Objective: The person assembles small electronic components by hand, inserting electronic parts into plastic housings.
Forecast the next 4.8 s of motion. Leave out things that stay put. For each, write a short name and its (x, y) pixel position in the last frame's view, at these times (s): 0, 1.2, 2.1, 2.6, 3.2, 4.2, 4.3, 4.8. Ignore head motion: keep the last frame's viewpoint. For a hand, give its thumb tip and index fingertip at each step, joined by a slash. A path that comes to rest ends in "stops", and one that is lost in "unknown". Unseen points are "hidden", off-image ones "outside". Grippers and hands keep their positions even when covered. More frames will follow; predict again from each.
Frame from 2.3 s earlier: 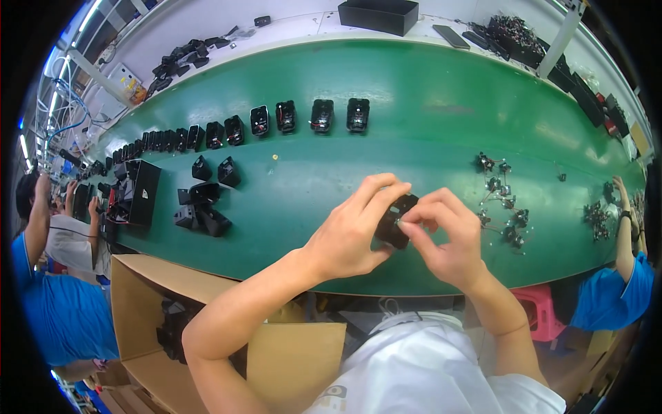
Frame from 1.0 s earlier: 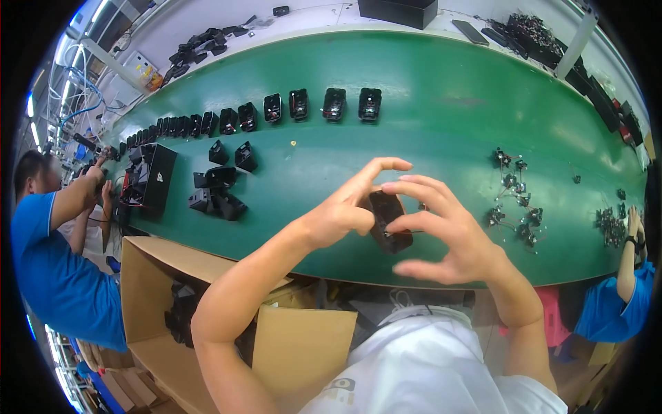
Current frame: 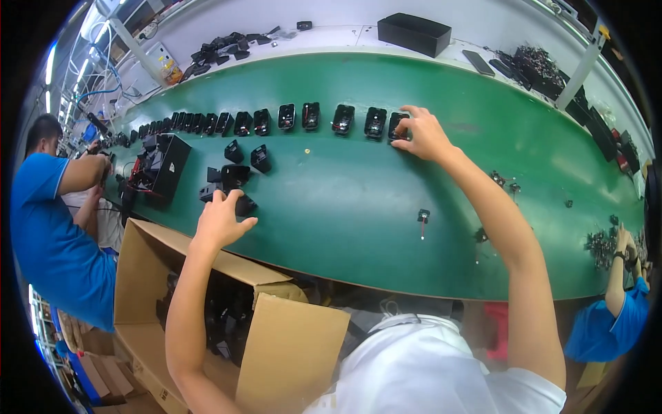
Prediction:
black plastic housing: (244, 205) (411, 219) (407, 219) (408, 209) (410, 219) (419, 131) stops
black plastic housing: (261, 158) (261, 158) (261, 158) (261, 158) (261, 158) (351, 173) (369, 185) (384, 203)
small wired circuit board: (423, 216) (414, 221) (403, 234) (406, 226) hidden hidden hidden hidden
left hand: (246, 218)/(237, 192) (401, 250)/(409, 189) (377, 178)/(413, 215) (379, 169)/(413, 201) (392, 182)/(412, 215) (352, 195)/(350, 158) (369, 209)/(373, 171) (380, 226)/(389, 189)
right hand: (396, 143)/(402, 135) (422, 225)/(423, 217) (407, 239)/(414, 230) (408, 249)/(412, 230) (405, 252)/(408, 233) (514, 182)/(515, 170) (507, 185)/(509, 171) (491, 179)/(493, 172)

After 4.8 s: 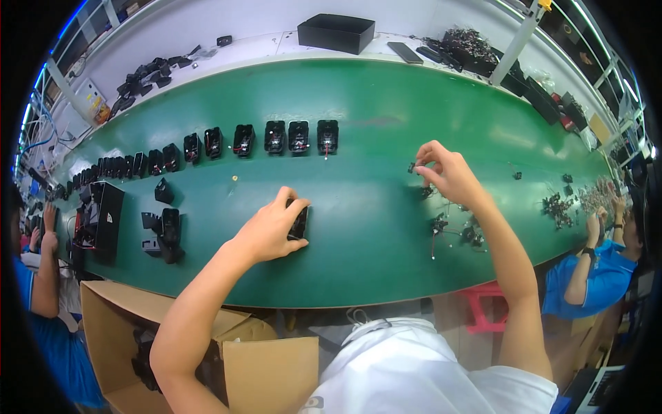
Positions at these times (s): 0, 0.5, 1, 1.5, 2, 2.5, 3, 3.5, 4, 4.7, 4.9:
black plastic housing: (298, 221) (310, 230) (312, 230) (324, 224) (340, 220) (337, 250) (346, 262) (347, 251) (367, 219) (370, 128) (371, 130)
black plastic housing: (171, 253) (171, 253) (171, 253) (171, 253) (171, 253) (171, 253) (171, 253) (171, 253) (171, 253) (171, 253) (218, 245)
small wired circuit board: (414, 168) (385, 195) (382, 195) (385, 199) (358, 217) (348, 261) (343, 270) (345, 268) hidden hidden hidden
left hand: (303, 245)/(306, 204) (309, 251)/(318, 208) (311, 246)/(324, 203) (322, 245)/(334, 199) (339, 251)/(347, 192) (307, 271)/(356, 247) (311, 271)/(358, 271) (311, 265)/(357, 258) (357, 198)/(379, 232) (202, 243)/(166, 214) (202, 254)/(174, 229)
right hand: (418, 171)/(420, 163) (414, 184)/(403, 173) (385, 193)/(387, 188) (393, 198)/(393, 194) (372, 216)/(373, 208) (361, 258)/(360, 253) (352, 269)/(354, 265) (357, 281)/(349, 263) (384, 250)/(379, 233) (360, 148)/(366, 136) (375, 144)/(378, 129)

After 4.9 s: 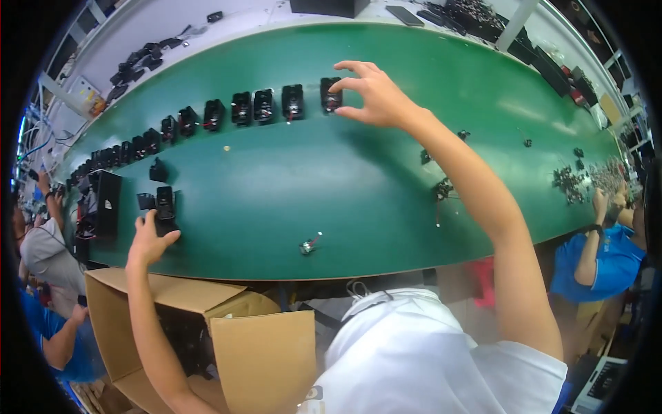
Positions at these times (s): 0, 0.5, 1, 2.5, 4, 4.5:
black plastic housing: (168, 230) (179, 195) (288, 205) (328, 219) (325, 166) (355, 92)
black plastic housing: (164, 202) (164, 202) (164, 202) (164, 202) (164, 202) (193, 202)
small wired circuit board: (307, 246) (307, 246) (308, 259) (337, 227) hidden hidden
left hand: (180, 235)/(156, 213) (186, 211)/(169, 175) (301, 229)/(317, 170) (312, 226)/(335, 210) (260, 150)/(240, 143) (208, 195)/(181, 182)
right hand: (342, 110)/(345, 93) (372, 245)/(371, 226) (317, 254)/(313, 250) (348, 229)/(349, 224) (345, 192)/(345, 172) (353, 113)/(356, 100)

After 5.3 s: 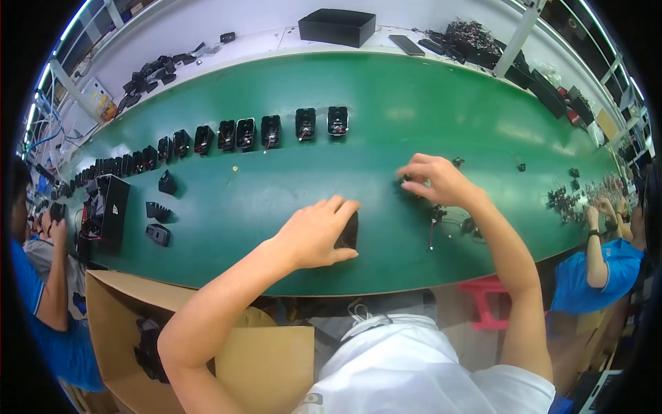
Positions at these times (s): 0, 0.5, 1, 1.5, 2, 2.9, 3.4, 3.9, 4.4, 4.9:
black plastic housing: (348, 230) (345, 199) (347, 198) (348, 184) (347, 172) (358, 196) (368, 208) (373, 116) (372, 120) (376, 113)
black plastic housing: (168, 183) (168, 183) (168, 183) (168, 183) (168, 183) (168, 183) (168, 183) (175, 183) (181, 184) (288, 196)
black plastic housing: (158, 211) (158, 211) (158, 211) (158, 211) (158, 211) (158, 211) (158, 211) (203, 209) (255, 207) (308, 206)
black plastic housing: (158, 234) (158, 234) (158, 234) (158, 234) (158, 234) (158, 234) (158, 234) (195, 221) (236, 209) (277, 197)
small wired circuit board: (404, 181) (370, 197) (356, 207) (355, 190) (355, 178) hidden hidden hidden hidden hidden
left hand: (350, 252)/(354, 208) (363, 232)/(351, 163) (363, 235)/(355, 163) (369, 228)/(345, 149) (366, 219)/(340, 138) (380, 225)/(358, 160) (377, 228)/(369, 175) (205, 165)/(178, 139) (196, 208)/(177, 168) (292, 224)/(296, 197)
right hand: (408, 185)/(404, 178) (381, 195)/(379, 191) (378, 206)/(372, 200) (360, 199)/(365, 192) (356, 187)/(363, 184) (375, 206)/(368, 214) (390, 203)/(371, 210) (373, 138)/(374, 125) (381, 142)/(383, 122) (463, 194)/(461, 179)

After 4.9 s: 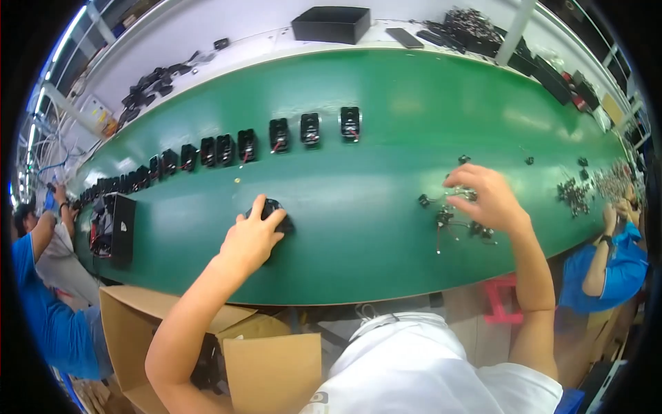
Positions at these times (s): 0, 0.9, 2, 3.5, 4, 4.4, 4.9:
black plastic housing: (272, 211) (351, 224) (334, 218) (376, 120) (382, 121) stops
black plastic housing: (283, 225) hidden hidden (298, 235) (308, 222) (338, 230) (364, 239)
black plastic housing: (253, 217) (289, 240) stops
small wired circuit board: (423, 200) (374, 215) (339, 233) hidden hidden hidden hidden
small wired circuit board: (444, 217) (444, 217) (444, 217) (444, 217) (444, 217) (457, 212) (443, 205)
left hand: (278, 238)/(282, 211) (352, 239)/(345, 219) (316, 230)/(339, 191) (315, 208)/(288, 174) (313, 225)/(301, 204) (340, 220)/(332, 208) (375, 219)/(373, 225)
right hand: (453, 202)/(451, 185) (385, 225)/(374, 207) (349, 234)/(351, 227) (379, 144)/(382, 130) (399, 135)/(400, 119) (464, 223)/(454, 211) (451, 209)/(444, 199)

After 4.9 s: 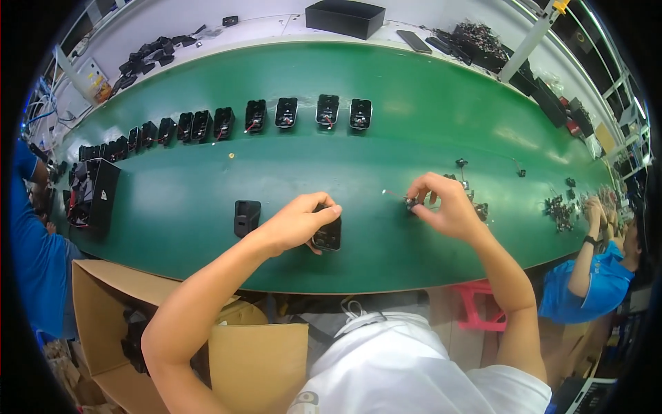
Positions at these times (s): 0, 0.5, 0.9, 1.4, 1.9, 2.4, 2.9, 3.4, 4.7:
black plastic housing: (327, 230) (350, 239) (346, 222) (330, 193) (321, 184) (348, 150) (363, 168) (390, 105) (380, 109)
black plastic housing: (246, 218) (246, 218) (246, 218) (246, 218) (246, 218) (246, 218) (246, 218) (246, 218) (348, 194)
small wired circuit board: (412, 203) (381, 213) (368, 196) (334, 217) (322, 201) hidden hidden hidden hidden
small wired circuit board: hidden hidden (378, 242) (378, 242) (378, 242) (378, 242) (378, 242) (378, 242) (400, 198)
left hand: (340, 211)/(338, 218) (371, 226)/(372, 226) (357, 203)/(365, 203) (322, 152)/(342, 174) (318, 155)/(326, 159) (330, 149)/(339, 147) (347, 170)/(347, 147) (289, 187)/(266, 140) (339, 203)/(332, 181)
right hand: (422, 210)/(416, 199) (384, 218)/(379, 203) (377, 204)/(371, 188) (339, 218)/(342, 208) (337, 215)/(322, 198) (373, 172)/(362, 167) (392, 174)/(346, 171) (384, 126)/(387, 113) (401, 204)/(396, 182)

